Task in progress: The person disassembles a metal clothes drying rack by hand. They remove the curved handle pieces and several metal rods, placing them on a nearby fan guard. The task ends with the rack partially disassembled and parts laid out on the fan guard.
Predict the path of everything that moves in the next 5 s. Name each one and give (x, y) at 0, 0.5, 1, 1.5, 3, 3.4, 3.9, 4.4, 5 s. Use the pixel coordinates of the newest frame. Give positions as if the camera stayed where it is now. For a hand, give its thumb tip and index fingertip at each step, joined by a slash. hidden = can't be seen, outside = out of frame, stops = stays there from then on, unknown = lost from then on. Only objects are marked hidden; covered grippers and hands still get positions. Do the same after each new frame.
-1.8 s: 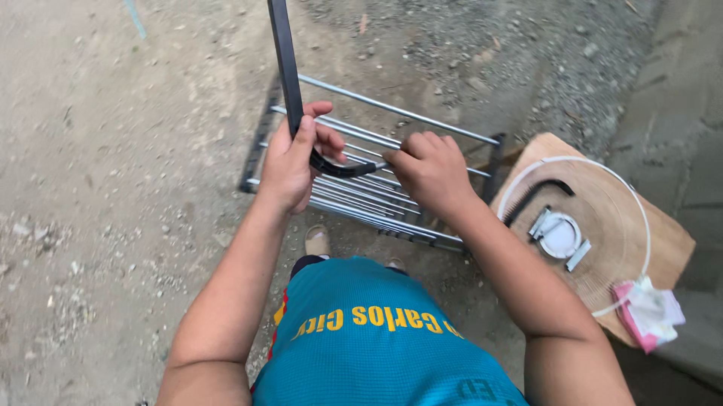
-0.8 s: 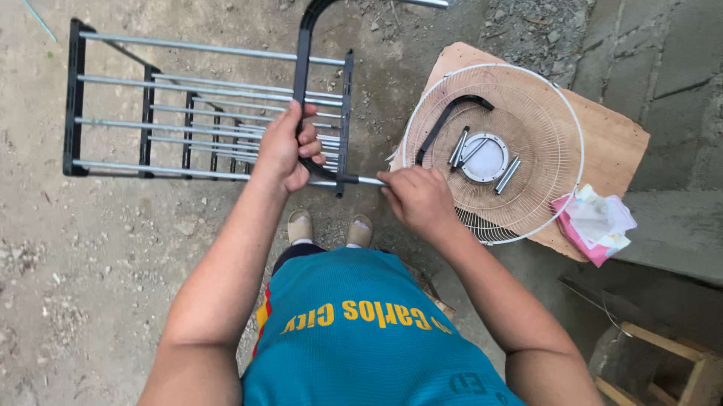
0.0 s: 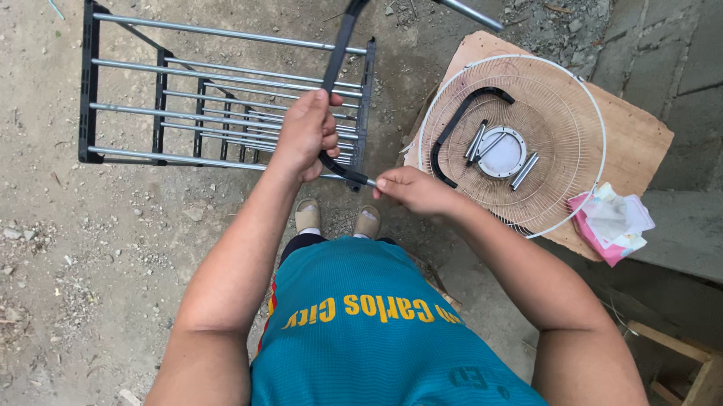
black curved handle: (333, 70) (396, 69) (456, 76) (489, 120) (396, 138) (334, 186) (321, 190) (346, 179) (388, 191)
short silver metal tube: (377, 185) (420, 182) (483, 188) (529, 197) hidden hidden hidden hidden hidden
short silver metal tube: (472, 15) (550, 36) (626, 76) (627, 129) (532, 102) (426, 115) (409, 125) (437, 111) (499, 139)
left hand: (320, 91)/(337, 104) (384, 88)/(394, 103) (437, 97)/(442, 113) (475, 130)/(479, 144) (383, 152)/(394, 157) (376, 119)/(372, 122) (368, 123)/(366, 127) (386, 110)/(386, 122) (437, 137)/(431, 144)
right hand: (376, 184)/(376, 201) (419, 190)/(429, 191) (492, 199)/(482, 194) (532, 192)/(533, 193) (518, 105)/(521, 96) (422, 126)/(422, 114) (406, 128)/(407, 135) (428, 122)/(436, 112) (484, 144)/(481, 142)

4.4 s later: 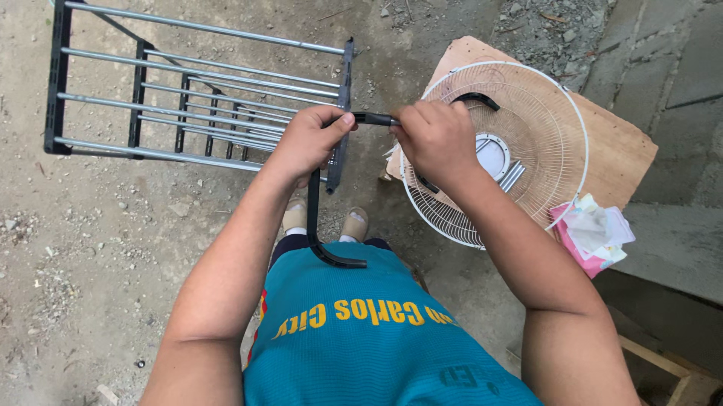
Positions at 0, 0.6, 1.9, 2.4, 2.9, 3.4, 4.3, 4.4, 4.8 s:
black curved handle: (314, 186) (355, 199) (429, 192) (422, 172) (451, 172) (504, 141) (446, 139) (446, 140) (448, 131)
short silver metal tube: (396, 122) (453, 150) (516, 203) (530, 194) stops
left hand: (353, 118)/(355, 130) (407, 145)/(402, 151) (471, 142)/(468, 146) (435, 117)/(434, 114) (417, 120)/(418, 120) (448, 172)/(437, 171) (444, 180)/(415, 170) (445, 179)/(418, 171) (456, 182)/(440, 161)
right hand: (393, 131)/(399, 121) (450, 154)/(449, 151) (522, 201)/(528, 200) (520, 217)/(523, 192) (532, 230)/(536, 210) (588, 141)/(585, 132) (499, 112)/(497, 99) (496, 114)/(495, 103) (495, 113)/(502, 98)

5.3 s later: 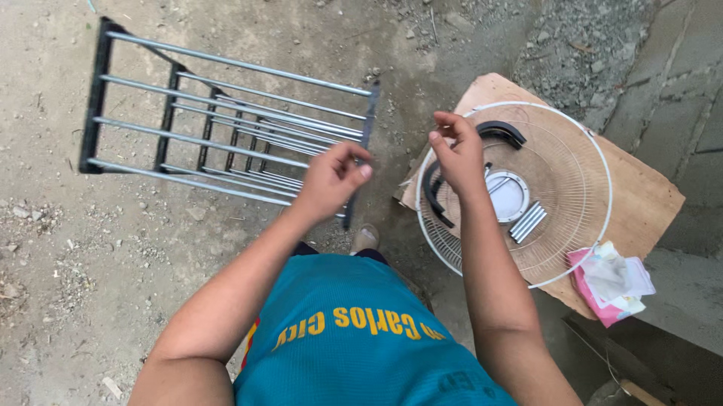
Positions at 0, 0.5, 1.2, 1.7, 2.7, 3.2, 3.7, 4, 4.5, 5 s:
multi-tier metal rack frame: (249, 135) (249, 135) (259, 148) (266, 141) (273, 125) (276, 109) (281, 108) (275, 105) (263, 120) (267, 119)
four-rod shelf with black ends: (232, 124) (232, 124) (235, 134) (244, 127) (248, 117) (248, 102) (253, 102) (245, 104) (233, 110) (241, 115)
left hand: (369, 172)/(366, 161) (297, 131)/(294, 118) (386, 111)/(378, 86) (384, 107)/(380, 86) (381, 108)/(376, 88) (376, 103)/(370, 84) (376, 103)/(372, 84) (376, 98)/(370, 78) (376, 102)/(367, 79) (356, 165)/(345, 150)
right hand: (432, 136)/(438, 118) (395, 128)/(399, 114) (381, 118)/(377, 100) (365, 113)/(367, 99) (377, 111)/(363, 109) (371, 106)/(356, 109) (376, 106)/(360, 120) (382, 99)/(364, 108) (377, 106)/(364, 101) (381, 162)/(382, 142)

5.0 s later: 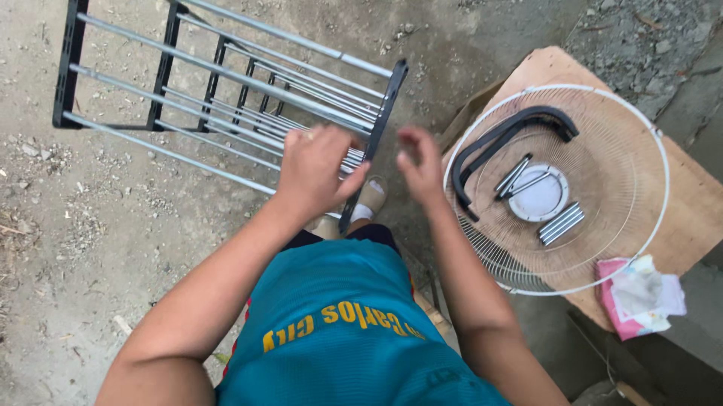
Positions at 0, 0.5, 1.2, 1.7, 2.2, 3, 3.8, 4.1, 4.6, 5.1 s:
multi-tier metal rack frame: (260, 101) (259, 123) (264, 138) (260, 146) (255, 134) (245, 132) (235, 133) (240, 130) (242, 127) (253, 124)
four-rod shelf with black ends: (226, 96) (226, 104) (233, 121) (229, 132) (221, 123) (212, 119) (203, 115) (204, 113) (206, 113) (222, 112)
left hand: (367, 168)/(355, 149) (351, 233)/(353, 212) (350, 240)/(356, 204) (366, 201)/(350, 211) (363, 193)/(349, 203) (362, 197)/(345, 202) (348, 200)/(334, 206) (345, 200)/(329, 205) (345, 203)/(329, 209) (340, 252)/(330, 220)
right hand: (397, 155)/(402, 130) (350, 221)/(342, 211) (345, 224)/(336, 211) (356, 231)/(339, 218) (348, 228)/(335, 211) (344, 231)/(341, 213) (331, 229)/(324, 210) (325, 229)/(321, 209) (323, 226)/(325, 214) (331, 225)/(331, 216)

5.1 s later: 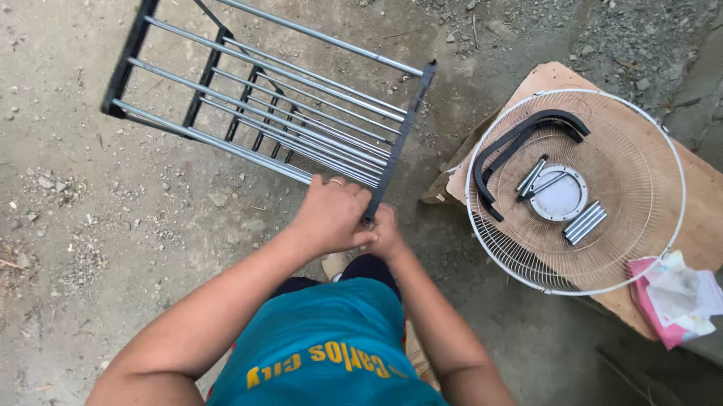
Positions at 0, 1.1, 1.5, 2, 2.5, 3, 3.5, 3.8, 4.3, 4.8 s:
multi-tier metal rack frame: (291, 107) (303, 105) (300, 106) (284, 128) (284, 128) (284, 128) (306, 143) (315, 137) (315, 136) (294, 117)
four-rod shelf with black ends: (267, 90) (286, 77) (284, 79) (261, 108) (261, 108) (261, 108) (294, 125) (303, 119) (303, 115) (268, 88)
left hand: (368, 239)/(359, 204) (372, 220)/(353, 200) (372, 219)/(364, 193) (339, 209)/(328, 180) (193, 79)/(184, 76) (220, 27)/(222, 24) (281, 62)/(286, 54) (281, 66)/(288, 51) (290, 60)/(292, 58) (232, 84)/(240, 79)
right hand: (352, 224)/(353, 214) (362, 203)/(364, 200) (372, 210)/(372, 187) (429, 206)/(419, 180) (316, 113)/(317, 89) (267, 37)/(266, 24) (242, 38)/(267, 41) (248, 41)/(270, 39) (238, 35)/(261, 27) (239, 37)/(256, 9)

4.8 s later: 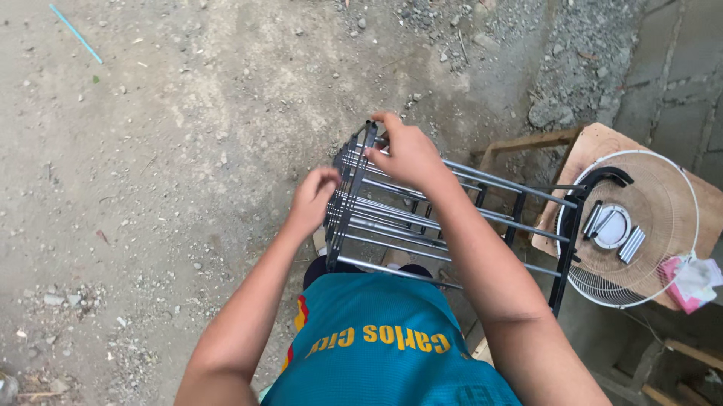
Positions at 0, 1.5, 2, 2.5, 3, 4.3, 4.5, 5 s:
multi-tier metal rack frame: (435, 220) (381, 241) (410, 231) stops
four-rod shelf with black ends: (458, 226) (388, 235) (401, 230) (425, 242) (404, 222) (406, 389) (393, 385) (397, 382)
left hand: (332, 184)/(336, 174) (292, 239)/(275, 231) (367, 243)/(367, 228) (381, 247)/(389, 240) (340, 274)/(344, 271) (508, 233)/(492, 216) (475, 229)/(456, 222) (459, 240)/(447, 233)
right hand: (367, 152)/(374, 117) (279, 264)/(252, 240) (281, 254)/(244, 222) (368, 284)/(356, 227) (545, 228)/(536, 209) (494, 236)/(490, 208) (481, 254)/(475, 227) (458, 238)/(453, 218)

